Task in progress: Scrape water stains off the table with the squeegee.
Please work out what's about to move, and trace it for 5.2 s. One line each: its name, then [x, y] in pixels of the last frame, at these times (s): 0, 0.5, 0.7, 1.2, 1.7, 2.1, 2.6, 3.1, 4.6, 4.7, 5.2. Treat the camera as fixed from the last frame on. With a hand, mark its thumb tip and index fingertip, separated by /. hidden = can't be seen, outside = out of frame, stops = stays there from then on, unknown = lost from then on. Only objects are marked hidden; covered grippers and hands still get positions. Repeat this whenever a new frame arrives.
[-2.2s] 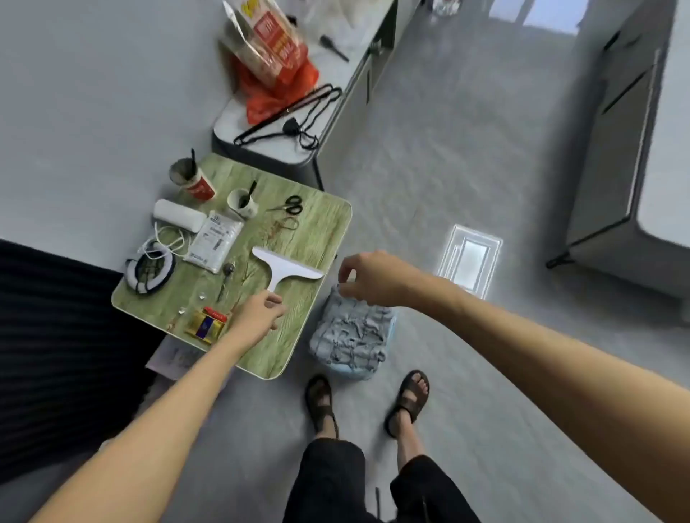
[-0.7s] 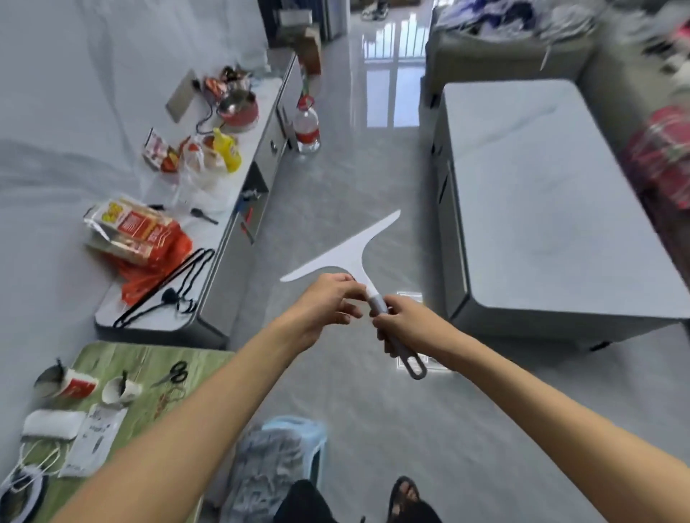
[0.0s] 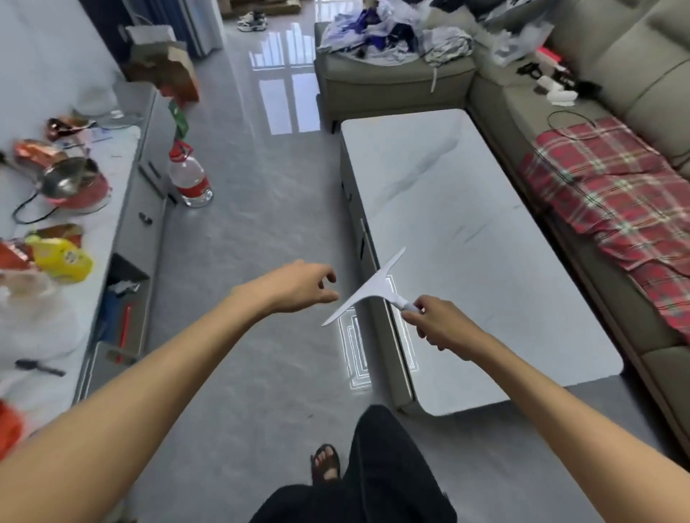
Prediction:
white squeegee with grey handle: [376, 289] [363, 144] [356, 111] [361, 83] [348, 108] [352, 120] [387, 133] [355, 125] [414, 135] [408, 127] [391, 114]
left hand: [338, 293]/[335, 281] [340, 139]/[338, 141] [334, 104]/[332, 107] [331, 70]/[331, 73] [339, 103]/[337, 98] [347, 120]/[351, 118] [352, 122]/[356, 122] [348, 122]/[352, 122] [372, 120]/[372, 124] [371, 116]/[371, 119] [374, 112]/[373, 115]
right hand: [404, 311]/[413, 322] [381, 146]/[389, 164] [371, 115]/[381, 129] [370, 88]/[374, 98] [358, 109]/[363, 118] [363, 120]/[366, 131] [397, 130]/[398, 142] [364, 130]/[369, 136] [422, 132]/[424, 144] [415, 125]/[415, 135] [399, 117]/[402, 126]

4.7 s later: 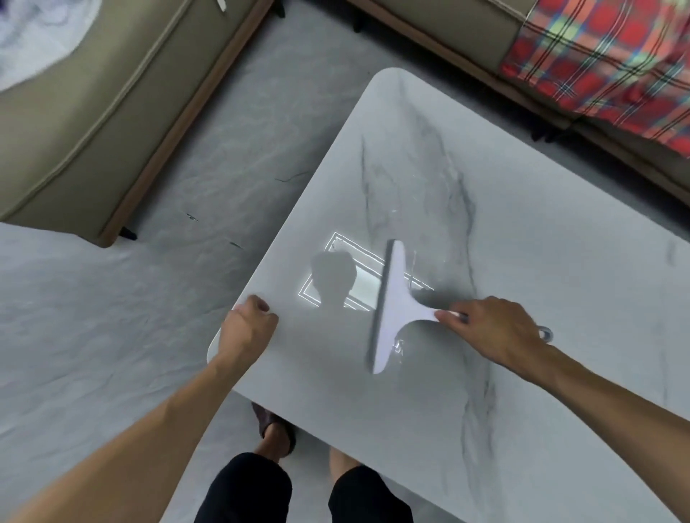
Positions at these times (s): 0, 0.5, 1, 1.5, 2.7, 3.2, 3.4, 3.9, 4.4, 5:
white squeegee with grey handle: [402, 308] [304, 276] [418, 246] [339, 204] [472, 174] [544, 141] [539, 193] [573, 159] [491, 244] [545, 146]
left hand: [259, 316]/[260, 308] [250, 292]/[250, 290] [256, 266]/[257, 268] [281, 252]/[274, 225] [368, 246]/[327, 187] stops
right hand: [427, 309]/[444, 325] [334, 272]/[357, 282] [441, 253]/[458, 280] [369, 202]/[398, 223] [506, 213]/[495, 183] [557, 173]/[555, 156] [550, 243]/[553, 217] [576, 188]/[567, 177] [519, 298]/[513, 266] [544, 177]/[536, 165]

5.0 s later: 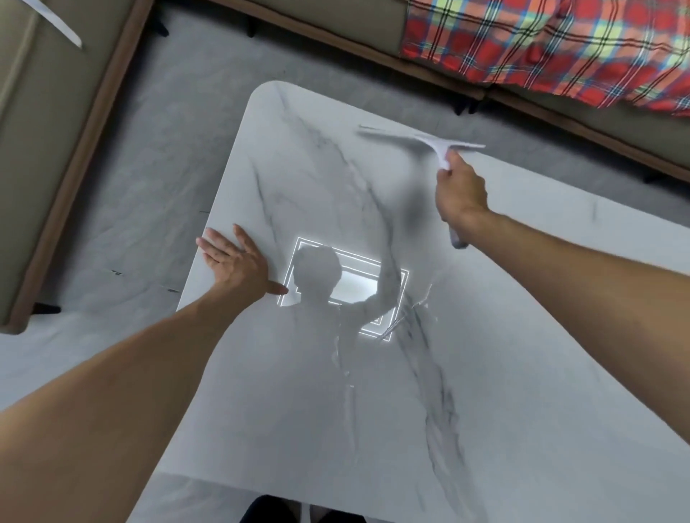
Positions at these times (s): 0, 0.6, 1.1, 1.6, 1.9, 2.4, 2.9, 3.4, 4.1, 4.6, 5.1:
white squeegee with grey handle: [437, 145] [384, 360] [206, 473] [241, 463] [396, 447] [278, 516] [477, 488] outside [478, 514] [331, 504] [524, 439]
left hand: [289, 284]/[228, 229] [207, 368]/[217, 322] [78, 487]/[110, 457] [148, 473]/[162, 471] [247, 459]/[250, 462] [243, 475]/[246, 476] [325, 489]/[318, 459] [326, 497]/[324, 476] [330, 495]/[327, 474] [276, 483]/[276, 470] [297, 466]/[296, 452]
right hand: [442, 178]/[434, 164] [438, 402]/[416, 370] [249, 477]/[232, 448] [293, 474]/[275, 451] [443, 478]/[427, 449] [323, 517]/[304, 495] [526, 512]/[508, 485] outside [521, 510]/[535, 514] [367, 487]/[374, 476] [573, 456]/[576, 463]

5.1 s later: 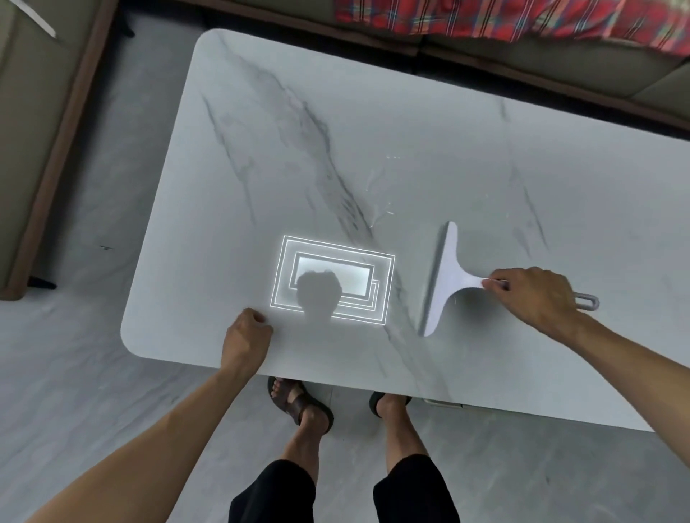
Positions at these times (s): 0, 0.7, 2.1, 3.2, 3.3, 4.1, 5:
white squeegee with grey handle: [454, 279] [304, 293] [432, 163] [524, 182] [530, 175] [573, 202] [541, 240]
left hand: [263, 328]/[263, 321] [253, 309]/[241, 298] [368, 244]/[319, 201] [379, 227]/[363, 187] [401, 219]/[396, 181] [418, 216]/[412, 184] [410, 260]/[408, 250]
right hand: [490, 277]/[498, 290] [338, 274]/[345, 276] [479, 185]/[459, 166] [556, 204]/[540, 187] [560, 182]/[547, 167] [600, 212]/[591, 200] [578, 272]/[564, 250]

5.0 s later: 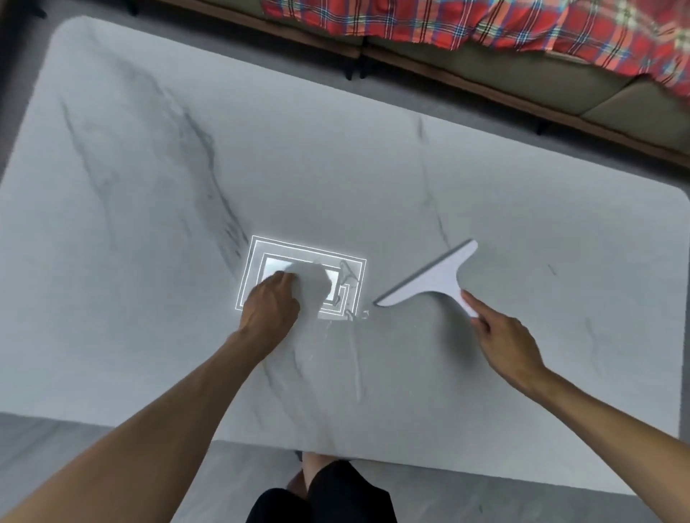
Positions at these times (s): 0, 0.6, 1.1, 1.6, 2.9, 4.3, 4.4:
white squeegee with grey handle: [441, 279] [368, 214] [429, 338] [323, 413] [318, 437] [578, 421] [599, 425]
left hand: [287, 299]/[291, 285] [244, 377]/[238, 356] [262, 397]/[265, 382] [227, 422]/[223, 389] [283, 435]/[281, 403] [435, 452]/[418, 428] [436, 455]/[423, 433]
right hand: [475, 319]/[463, 292] [382, 228]/[375, 224] [479, 374]/[460, 347] [365, 412]/[346, 392] [365, 444]/[351, 426] [628, 427]/[607, 414] [647, 430]/[623, 416]

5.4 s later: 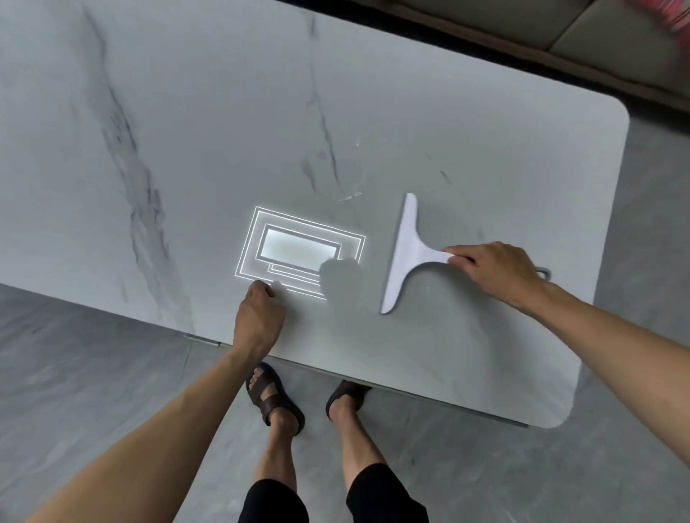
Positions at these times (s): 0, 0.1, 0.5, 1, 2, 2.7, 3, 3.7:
white squeegee with grey handle: [413, 253] [444, 253] [325, 305] [300, 213] [372, 32] [497, 146] [463, 34] [574, 110]
left hand: [274, 308]/[272, 295] [287, 295]/[286, 293] [234, 290]/[239, 297] [231, 249]/[225, 241] [327, 203]/[302, 166] [347, 196]/[325, 151] [390, 210]/[365, 156] [369, 183]/[365, 154]
right hand: [452, 257]/[442, 253] [486, 258]/[475, 254] [349, 303]/[340, 294] [332, 212]/[325, 206] [388, 44]/[382, 39] [536, 153]/[523, 137] [485, 50]/[475, 39] [600, 126]/[588, 116]

